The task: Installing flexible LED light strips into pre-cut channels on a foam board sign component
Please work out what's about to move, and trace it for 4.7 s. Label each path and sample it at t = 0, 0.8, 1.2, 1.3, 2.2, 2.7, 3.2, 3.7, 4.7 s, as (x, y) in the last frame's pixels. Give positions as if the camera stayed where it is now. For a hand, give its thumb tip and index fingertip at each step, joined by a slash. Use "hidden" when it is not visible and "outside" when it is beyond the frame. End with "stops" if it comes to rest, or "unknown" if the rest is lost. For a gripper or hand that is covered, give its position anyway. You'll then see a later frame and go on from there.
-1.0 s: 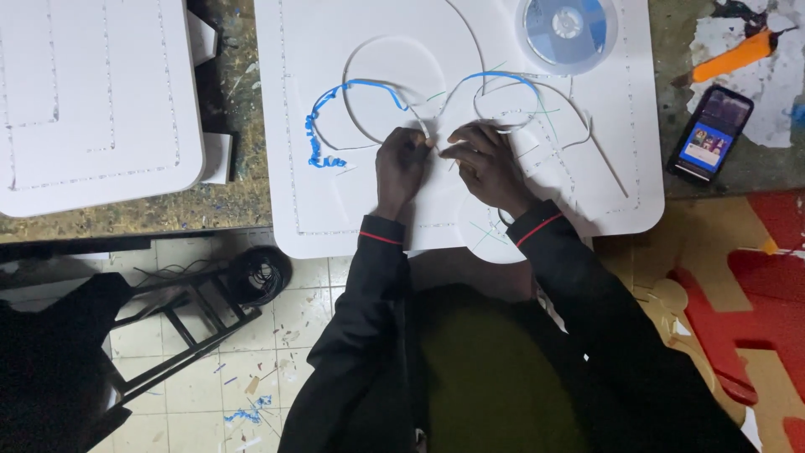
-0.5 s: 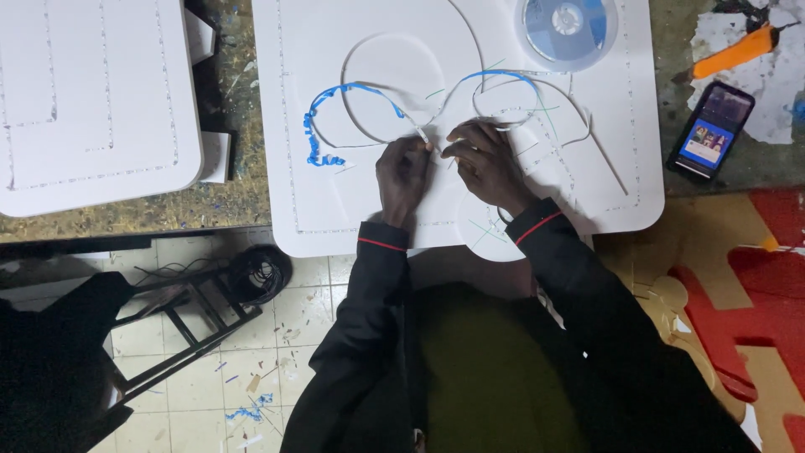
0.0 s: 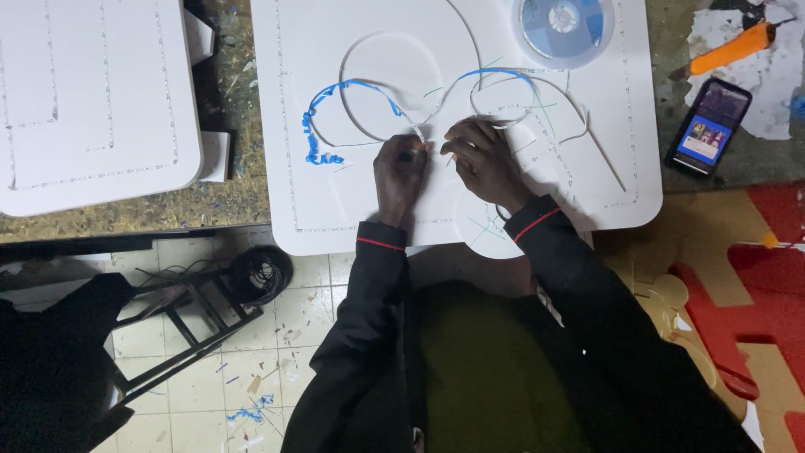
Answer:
left hand: (429, 142)/(422, 146) (428, 144)/(422, 142) (429, 145)/(424, 144) (430, 147)/(424, 145) (437, 150)/(420, 130) (432, 146)/(422, 135) (427, 148)/(431, 144) (421, 161)/(434, 147) (441, 180)/(437, 167)
right hand: (457, 156)/(444, 152) (459, 160)/(443, 156) (459, 161)/(440, 153) (460, 162)/(440, 155) (428, 135)/(423, 118) (433, 136)/(431, 121) (437, 134)/(433, 122) (438, 135)/(437, 127) (478, 160)/(482, 141)

